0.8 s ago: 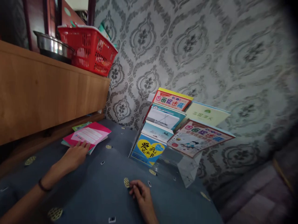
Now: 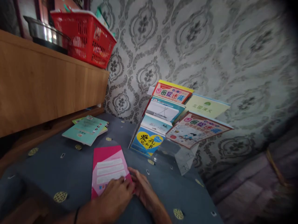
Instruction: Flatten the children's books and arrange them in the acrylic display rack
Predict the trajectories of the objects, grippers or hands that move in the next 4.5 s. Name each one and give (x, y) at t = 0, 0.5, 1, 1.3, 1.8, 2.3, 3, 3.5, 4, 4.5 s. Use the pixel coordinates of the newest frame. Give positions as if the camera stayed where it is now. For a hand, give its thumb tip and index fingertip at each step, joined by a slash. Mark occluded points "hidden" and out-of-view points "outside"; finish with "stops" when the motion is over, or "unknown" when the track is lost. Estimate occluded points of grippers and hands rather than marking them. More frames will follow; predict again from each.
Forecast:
pink children's picture book: (110, 173) (117, 178) (130, 187) (131, 187) (130, 186) (129, 185) stops
left hand: (128, 195)/(133, 192) (116, 165)/(115, 155) (116, 167)/(112, 168) (121, 168)/(122, 163) (120, 168)/(123, 162) (120, 168)/(127, 163) (133, 175)/(136, 167) (137, 179)/(140, 169) (142, 183)/(143, 175) (145, 185)/(146, 177)
right hand: (136, 171)/(127, 169) (134, 179)/(131, 170) (149, 172)/(149, 167) (146, 171)/(143, 169) (122, 180)/(122, 167) (123, 180)/(124, 167) (134, 183)/(136, 170) (146, 179)/(143, 175) (148, 180)/(146, 174) (157, 179)/(152, 174)

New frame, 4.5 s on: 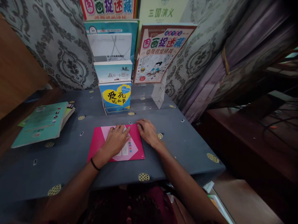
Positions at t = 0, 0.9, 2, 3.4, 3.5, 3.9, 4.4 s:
left hand: (129, 135)/(130, 128) (129, 135)/(132, 128) (126, 135)/(134, 130) (100, 134)/(103, 129) (100, 134)/(103, 129) (99, 135)/(103, 129) (102, 139)/(108, 133)
right hand: (138, 124)/(134, 123) (138, 125)/(137, 123) (136, 126)/(133, 121) (127, 132)/(123, 128) (125, 135)/(121, 131) (126, 135)/(122, 131) (128, 151)/(123, 143)

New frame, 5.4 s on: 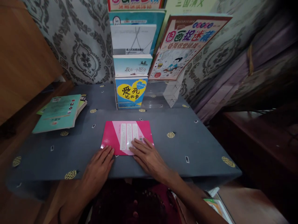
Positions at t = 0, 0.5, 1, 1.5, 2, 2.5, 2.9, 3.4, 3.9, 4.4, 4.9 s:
pink children's picture book: (128, 137) (128, 138) (128, 138) (128, 137) (128, 135) (133, 147) (135, 143) stops
left hand: (111, 160)/(115, 150) (110, 161)/(114, 151) (114, 160)/(115, 152) (124, 155)/(125, 142) (124, 150)/(122, 148) (117, 150)/(115, 160) (118, 139)/(109, 153) (119, 141)/(119, 147) (118, 134)/(119, 134) (119, 129)/(121, 125) (118, 129)/(121, 123)
right hand: (134, 155)/(126, 150) (119, 170)/(117, 151) (143, 166)/(138, 151) (143, 160)/(139, 151) (147, 152)/(140, 145) (155, 148)/(150, 144) (160, 136)/(158, 126) (148, 130)/(145, 128) (146, 131)/(146, 131) (131, 136)/(126, 130) (120, 140)/(120, 126)

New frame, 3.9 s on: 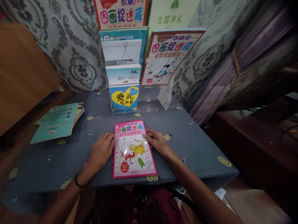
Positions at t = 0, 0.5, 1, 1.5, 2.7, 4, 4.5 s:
left hand: (114, 139)/(115, 140) (115, 134)/(118, 130) (115, 135)/(118, 128) (115, 135)/(118, 129) (126, 144)/(138, 142) (121, 133)/(124, 128) (122, 133)/(125, 129)
right hand: (141, 135)/(141, 135) (127, 141)/(122, 135) (116, 145)/(117, 132) (116, 145)/(117, 132) (118, 144)/(116, 134) (132, 132)/(132, 124) (133, 131)/(133, 128)

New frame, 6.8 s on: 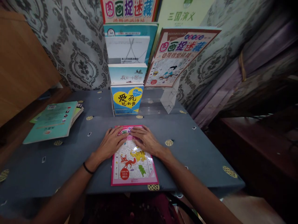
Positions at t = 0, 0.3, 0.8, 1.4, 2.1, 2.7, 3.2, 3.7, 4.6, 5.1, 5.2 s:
pink children's picture book: (132, 154) (132, 154) (132, 154) (133, 154) (133, 154) (133, 154) (132, 154) (133, 154) (133, 152) (132, 145) (132, 145)
left hand: (125, 139)/(129, 134) (124, 138)/(127, 133) (127, 136)/(128, 132) (115, 132)/(118, 121) (117, 132)/(118, 121) (119, 133)/(123, 127) (141, 140)/(146, 135) (144, 147)/(148, 140) (149, 189)/(153, 159) (145, 174)/(152, 154) (145, 174)/(153, 156)
right hand: (133, 140)/(127, 134) (135, 136)/(131, 132) (136, 134)/(132, 130) (117, 138)/(113, 131) (128, 137)/(124, 131) (143, 127)/(139, 122) (147, 123)/(142, 118) (146, 126)/(141, 122) stops

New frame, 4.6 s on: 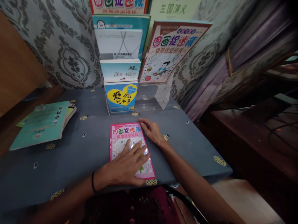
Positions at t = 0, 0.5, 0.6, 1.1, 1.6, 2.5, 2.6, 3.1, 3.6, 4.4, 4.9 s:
pink children's picture book: (130, 150) (128, 143) stops
left hand: (147, 184)/(150, 156) (143, 171)/(149, 151) (143, 170)/(150, 153) (143, 171)/(153, 168) (109, 127)/(115, 121) (106, 129)/(112, 119) (106, 128)/(112, 119) (107, 128)/(113, 120) (108, 128)/(113, 121) (109, 128)/(113, 124) (112, 131)/(115, 125)
right hand: (141, 123)/(136, 120) (140, 123)/(135, 120) (140, 123)/(135, 120) (139, 124)/(135, 121) (134, 130)/(130, 124) (111, 147)/(106, 137) (111, 152)/(105, 142) (113, 176)/(105, 164) (115, 190)/(106, 177) (129, 142)/(127, 130) (134, 165)/(131, 143)

